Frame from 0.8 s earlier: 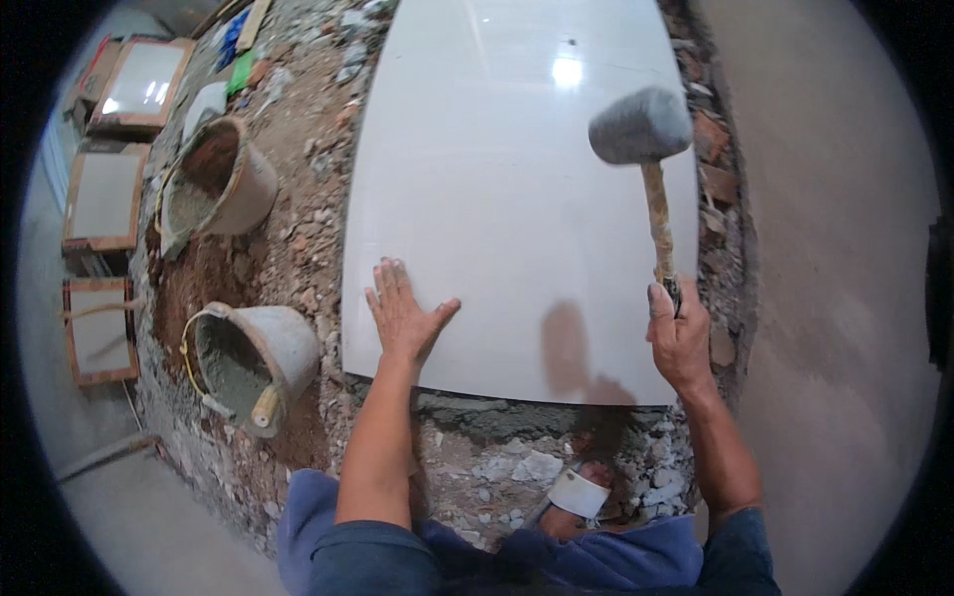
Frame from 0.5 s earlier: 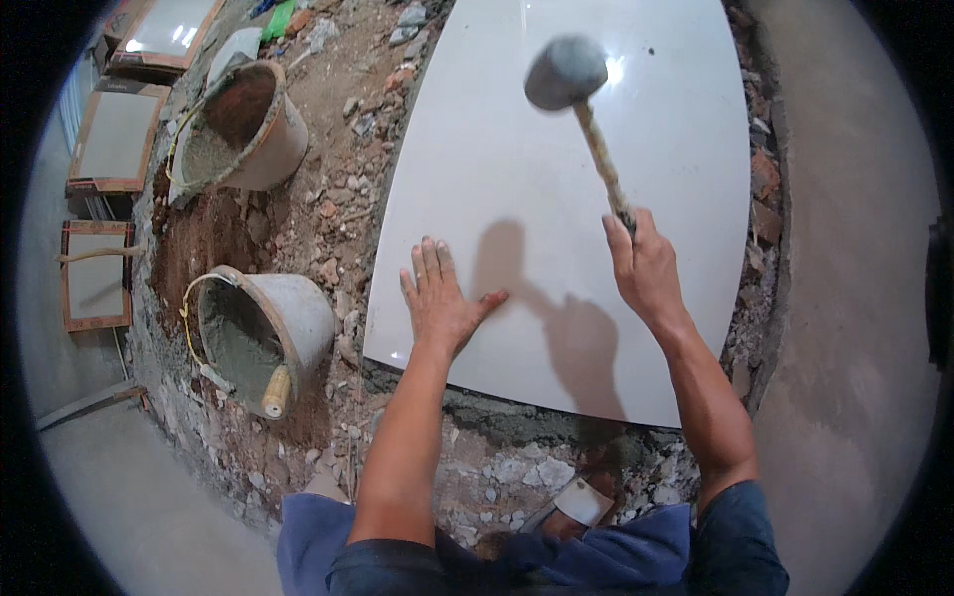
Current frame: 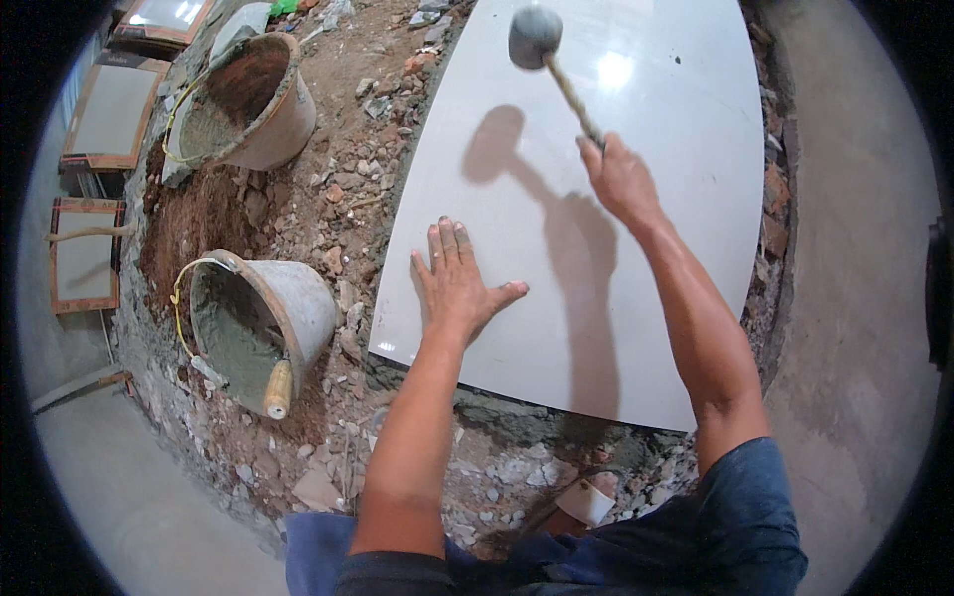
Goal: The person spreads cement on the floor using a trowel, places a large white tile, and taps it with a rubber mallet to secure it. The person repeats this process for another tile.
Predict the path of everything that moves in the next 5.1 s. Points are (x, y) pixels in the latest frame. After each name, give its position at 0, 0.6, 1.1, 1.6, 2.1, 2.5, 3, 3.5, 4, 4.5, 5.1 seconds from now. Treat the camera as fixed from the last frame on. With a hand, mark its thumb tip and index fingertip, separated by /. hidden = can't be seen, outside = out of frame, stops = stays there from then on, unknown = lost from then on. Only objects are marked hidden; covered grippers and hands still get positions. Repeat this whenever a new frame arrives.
rubber mallet with wooden handle: (555, 66) (582, 171) (543, 223) (534, 193) (542, 201) (675, 311) (651, 289) (604, 222) (745, 286) (667, 331) (722, 243)
right hand: (583, 136)/(603, 156) (621, 246)/(631, 252) (596, 294)/(607, 294) (556, 292)/(577, 289) (602, 295)/(622, 299) (699, 382)/(709, 380) (679, 371)/(687, 373) (625, 319)/(641, 319) (739, 404)/(751, 397) (674, 396)/(681, 391) (711, 309)/(700, 319)

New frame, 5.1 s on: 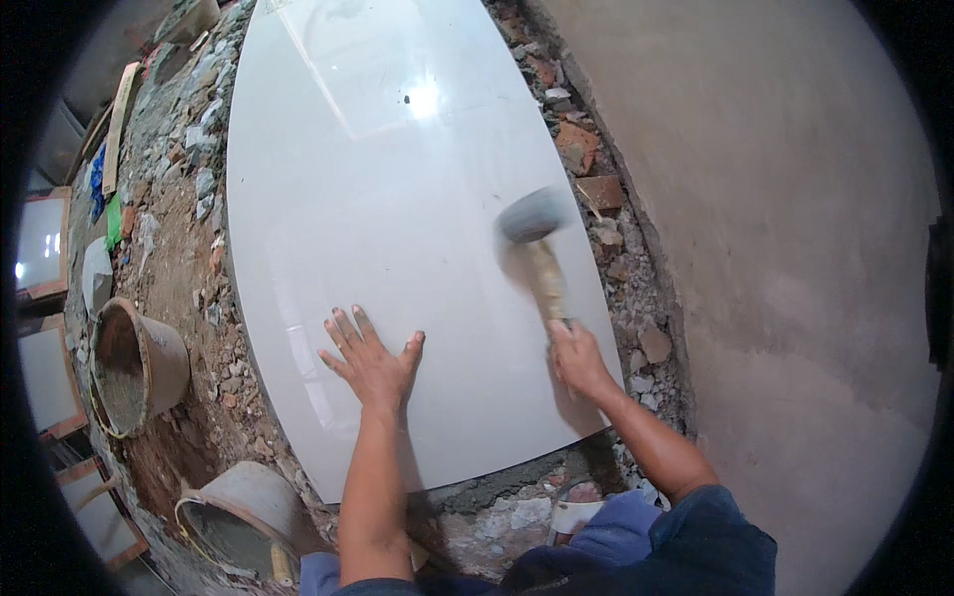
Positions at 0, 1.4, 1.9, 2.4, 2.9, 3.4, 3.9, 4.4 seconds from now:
rubber mallet with wooden handle: (541, 247) (408, 200) (448, 214) (517, 270) (484, 237) (537, 433) (541, 381) (512, 365)
left hand: (416, 337)/(352, 312) (421, 307)/(364, 280) (420, 307)/(363, 284) (405, 311)/(346, 287) (450, 388)/(387, 350) (475, 428)/(411, 392) (459, 446)/(378, 433) (461, 444)/(381, 431)
right hand: (563, 317)/(562, 328) (451, 247)/(476, 250) (478, 269)/(497, 269) (545, 321)/(568, 322) (522, 299)/(541, 302) (571, 475)/(583, 469) (585, 447)/(590, 437) (558, 430)/(569, 423)

